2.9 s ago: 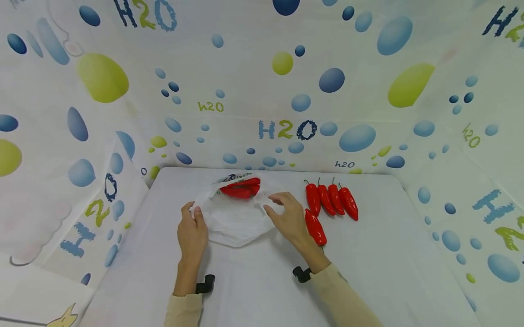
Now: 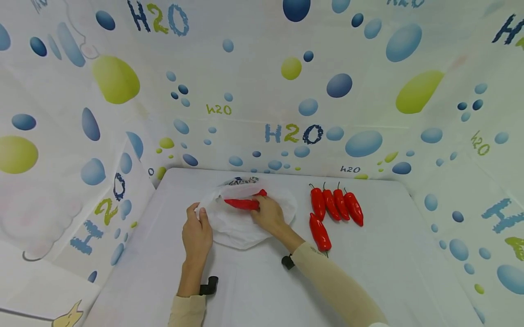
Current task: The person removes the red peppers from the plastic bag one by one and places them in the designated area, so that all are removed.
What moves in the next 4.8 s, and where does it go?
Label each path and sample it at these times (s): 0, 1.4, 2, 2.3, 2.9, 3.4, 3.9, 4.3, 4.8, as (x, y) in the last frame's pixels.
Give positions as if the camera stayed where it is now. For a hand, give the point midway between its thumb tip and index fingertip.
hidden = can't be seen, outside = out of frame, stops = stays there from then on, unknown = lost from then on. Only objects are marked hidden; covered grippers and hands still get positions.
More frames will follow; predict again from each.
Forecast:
red pepper: (242, 204) (250, 194) (256, 189) (259, 188) (269, 185) (277, 183) (289, 182) (297, 182) (309, 182)
right hand: (246, 204) (249, 202) (254, 198) (256, 198) (264, 198) (272, 196) (281, 196) (288, 195) (298, 195)

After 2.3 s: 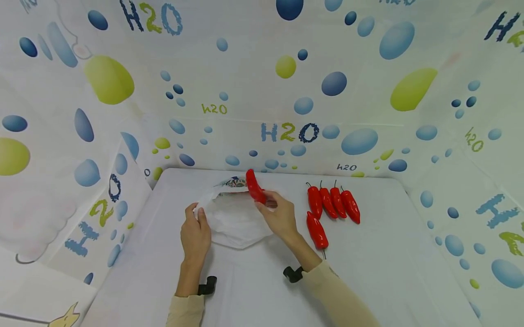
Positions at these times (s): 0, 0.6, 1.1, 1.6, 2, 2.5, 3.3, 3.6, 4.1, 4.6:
red pepper: (255, 187) (265, 184) (273, 182) (284, 181) (292, 181) (304, 181) (322, 184) (328, 188) (335, 197) (335, 204)
right hand: (253, 197) (261, 197) (268, 195) (277, 194) (284, 194) (294, 194) (312, 198) (317, 202) (324, 210) (326, 217)

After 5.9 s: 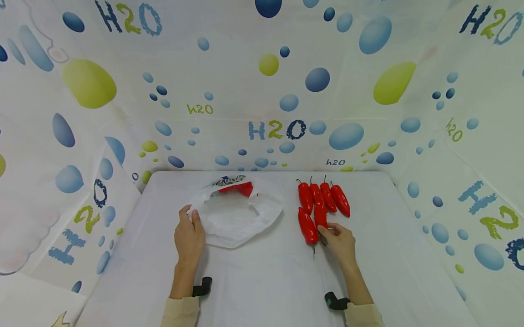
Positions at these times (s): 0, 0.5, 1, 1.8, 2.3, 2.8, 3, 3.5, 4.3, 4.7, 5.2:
right hand: (316, 225) (315, 227) (317, 228) (316, 227) (308, 220) (290, 211) (281, 209) (264, 207) (241, 206) (237, 203) (231, 198)

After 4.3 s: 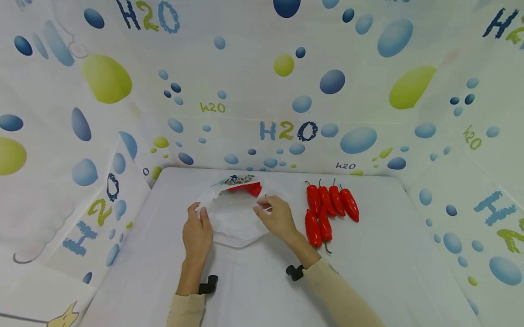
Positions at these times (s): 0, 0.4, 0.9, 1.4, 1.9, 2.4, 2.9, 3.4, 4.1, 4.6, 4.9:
right hand: (250, 205) (246, 202) (240, 197) (237, 192) (232, 190) (234, 184) (233, 182) (234, 183) (229, 185) (230, 187) (234, 184)

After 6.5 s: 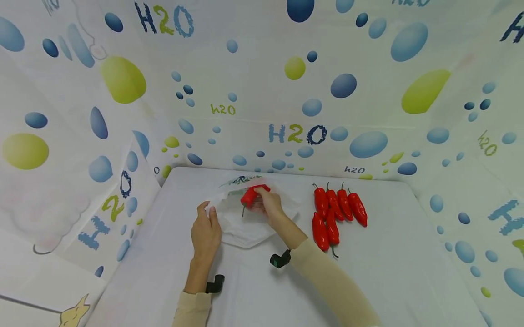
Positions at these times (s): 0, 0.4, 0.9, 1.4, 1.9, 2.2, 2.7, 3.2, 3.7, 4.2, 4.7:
red pepper: (250, 196) (253, 197) (258, 197) (265, 196) (271, 196) (274, 197) (281, 199) (292, 200) (301, 205) (311, 208) (320, 211)
right hand: (249, 190) (251, 192) (255, 192) (260, 192) (267, 193) (271, 194) (279, 195) (288, 195) (297, 200) (308, 204) (316, 208)

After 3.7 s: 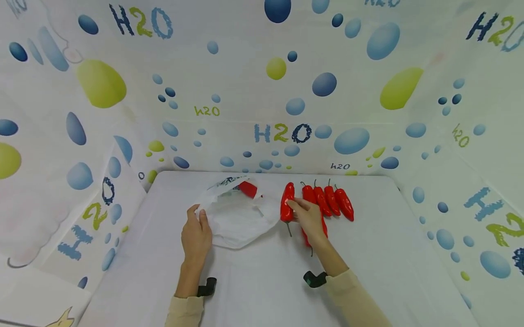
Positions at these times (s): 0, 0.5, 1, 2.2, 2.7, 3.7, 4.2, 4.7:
red pepper: (287, 203) (298, 206) (307, 208) (325, 218) (331, 222) (332, 228) stops
right hand: (284, 198) (295, 202) (303, 205) (325, 213) (327, 216) (328, 223) (327, 218) (321, 209)

